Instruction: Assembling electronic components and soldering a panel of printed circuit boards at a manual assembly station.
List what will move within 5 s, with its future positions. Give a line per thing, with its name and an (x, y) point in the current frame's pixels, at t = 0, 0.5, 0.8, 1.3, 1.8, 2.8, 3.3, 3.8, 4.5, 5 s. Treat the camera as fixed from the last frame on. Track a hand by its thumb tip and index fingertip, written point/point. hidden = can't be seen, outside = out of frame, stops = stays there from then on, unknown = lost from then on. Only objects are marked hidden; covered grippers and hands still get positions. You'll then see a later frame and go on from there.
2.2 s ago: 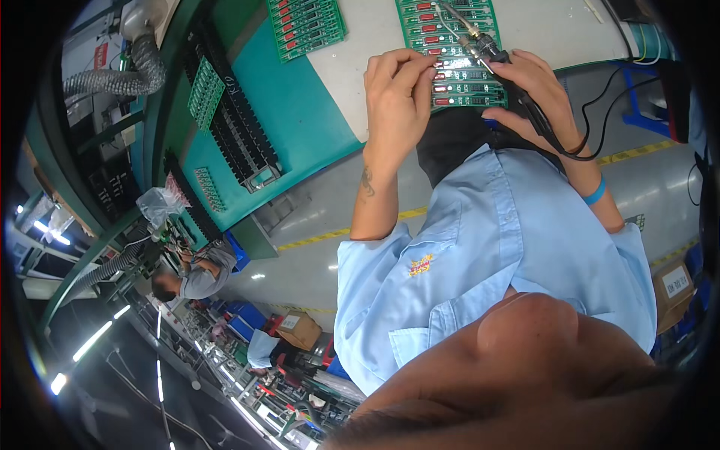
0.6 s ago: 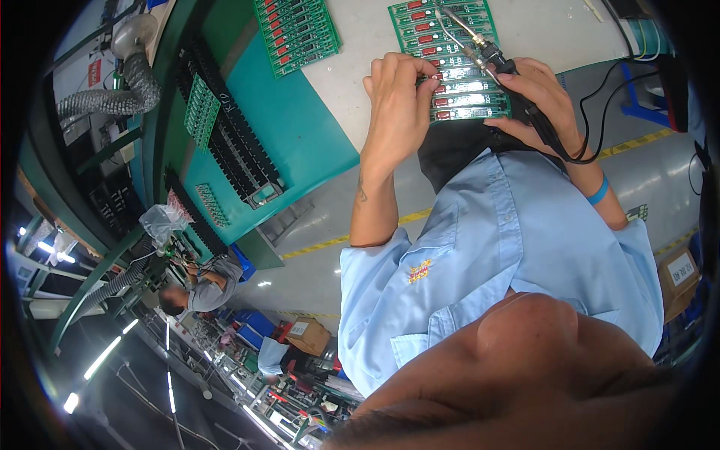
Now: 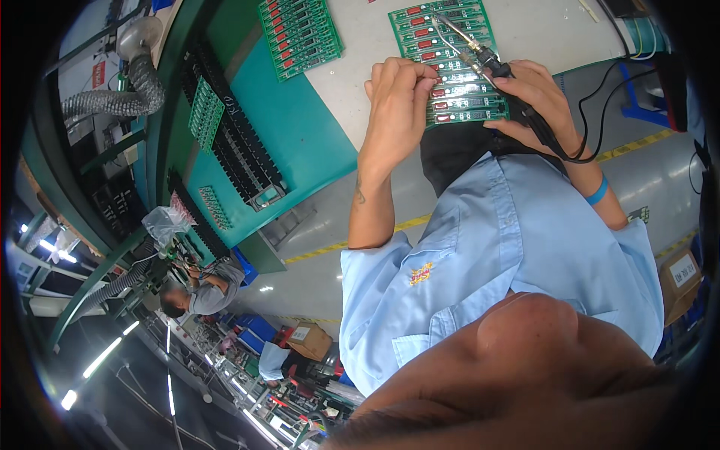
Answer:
black soldering iron with solder feeder: (513, 94) (514, 91) (515, 91) (586, 78) (548, 107) (533, 174) (531, 173) (556, 134) (586, 74) (560, 139)
green circuit board panel: (450, 63) (452, 64) (453, 64) (450, 49) (437, 107) (456, 101) (459, 103) (456, 101) (450, 100) (450, 94)
left hand: (432, 87)/(435, 81) (433, 87)/(437, 82) (436, 89)/(436, 83) (434, 88)/(434, 70) (448, 150)/(447, 119) (450, 131)/(466, 113) (444, 127)/(466, 111) unknown
right hand: (499, 123)/(497, 82) (500, 121)/(498, 80) (499, 121)/(497, 80) (522, 111)/(577, 54) (518, 140)/(527, 84) (532, 186)/(517, 169) (530, 186)/(516, 169) unknown

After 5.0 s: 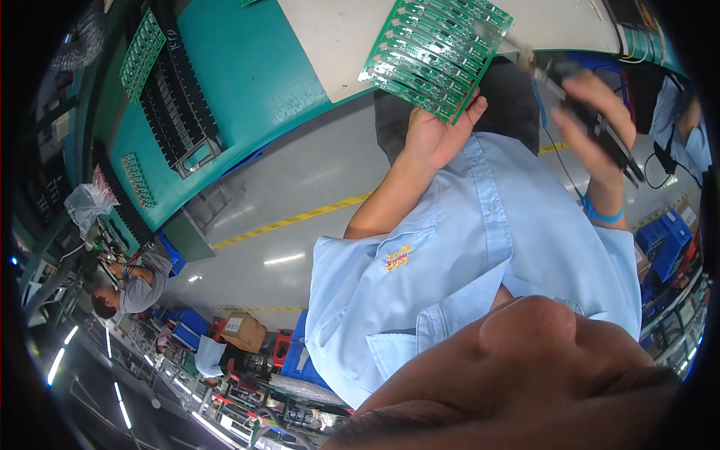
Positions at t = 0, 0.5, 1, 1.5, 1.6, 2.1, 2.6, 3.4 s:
black soldering iron with solder feeder: (575, 106) (547, 141) (546, 139) (546, 139) (546, 139) (554, 103) (484, 78) (591, 26)
green circuit board panel: (438, 51) (440, 53) (441, 54) (442, 54) (442, 53) (440, 51) (441, 33) (445, 21)
left hand: (442, 88)/(456, 73) (453, 91)/(463, 75) (456, 90)/(465, 70) (458, 91)/(459, 66) (458, 91)/(458, 66) (444, 94)/(445, 75) (351, 127)/(356, 117) outside
right hand: (558, 114)/(560, 80) (540, 155)/(534, 130) (538, 153)/(532, 128) (539, 153)/(533, 129) (540, 153)/(535, 128) (530, 128)/(534, 85) (468, 107)/(470, 65) (560, 28)/outside

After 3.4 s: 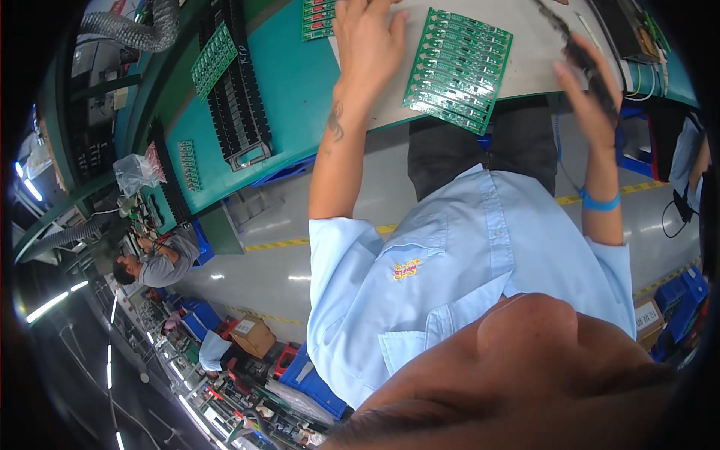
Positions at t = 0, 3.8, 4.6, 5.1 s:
black soldering iron with solder feeder: (584, 62) (550, 159) (546, 157) (543, 156)
left hand: (413, 24)/(402, 9) (461, 129)/(436, 72) (459, 124)/(432, 65) unknown
right hand: (556, 69)/(572, 36) (544, 175)/(537, 148) unknown

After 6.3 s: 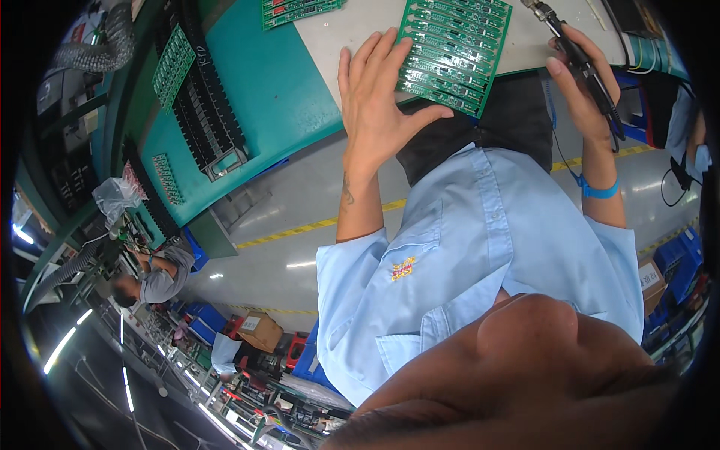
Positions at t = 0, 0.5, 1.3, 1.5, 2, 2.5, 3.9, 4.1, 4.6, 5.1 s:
black soldering iron with solder feeder: (578, 63) (568, 90) (556, 133) (563, 134) (594, 11) (587, 14) (582, 11) (585, 11) (582, 3) (586, 4)
green circuit board panel: (453, 52) (453, 52) (456, 53) (456, 54) (455, 45) (450, 45) outside outside outside outside
right hand: (551, 61)/(564, 24) (552, 109)/(558, 74) (551, 145)/(546, 119) (558, 146)/(553, 119) outside outside (557, 0)/outside outside outside outside

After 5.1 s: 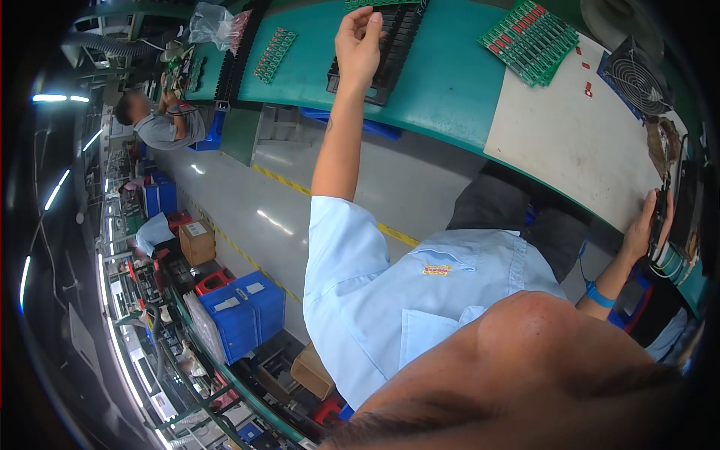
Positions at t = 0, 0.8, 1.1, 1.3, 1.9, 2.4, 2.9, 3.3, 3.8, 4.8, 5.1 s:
black soldering iron with solder feeder: (660, 209) (663, 208) (657, 202) (657, 198) (654, 220) (649, 219) (655, 236) (652, 240) (649, 248) stops
green circuit board panel: (274, 54) (276, 49) (258, 59) (259, 45) (557, 107) (607, 159) (616, 167) (610, 168) (606, 177) (610, 191) (611, 190)
left hand: (380, 19)/(367, 8) (282, 58)/(255, 76) (261, 55)/(238, 69) (243, 67)/(238, 68) (506, 95)/(510, 72) (559, 140)/(567, 119) (569, 151)/(568, 104) (591, 162)/(579, 104) (602, 170)/(599, 147) (596, 173)/(606, 164) (594, 168)/(609, 161)
right hand: (653, 193)/(665, 191) (655, 194)/(666, 192) (647, 185)/(661, 181) (649, 184)/(663, 178) (649, 201)/(663, 193) (628, 201)/(658, 194) (633, 212)/(666, 210) (631, 214)/(666, 213) (619, 224)/(656, 234) stops

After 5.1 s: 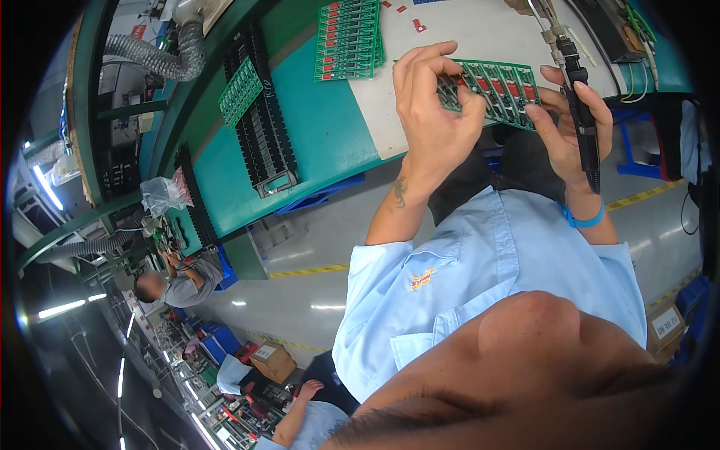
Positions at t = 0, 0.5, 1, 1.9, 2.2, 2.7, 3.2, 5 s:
black soldering iron with solder feeder: (577, 96) (558, 98) (547, 114) (542, 102) (543, 105) (545, 129) (542, 176) (542, 174)
green circuit board panel: (488, 92) (473, 84) (477, 101) (465, 112) (466, 121) stops
left hand: (460, 91)/(459, 73) (456, 110)/(464, 101) (489, 162)/(491, 149) (467, 140)/(490, 134) (463, 146)/(480, 135) (468, 146)/(483, 133) (481, 153)/(484, 133) (485, 152)/(489, 131)
right hand: (532, 114)/(570, 83) (530, 112)/(543, 79) (534, 133)/(533, 99) (529, 133)/(522, 93) (531, 133)/(523, 97) (534, 152)/(529, 119) (541, 192)/(534, 165) (540, 190)/(531, 164)

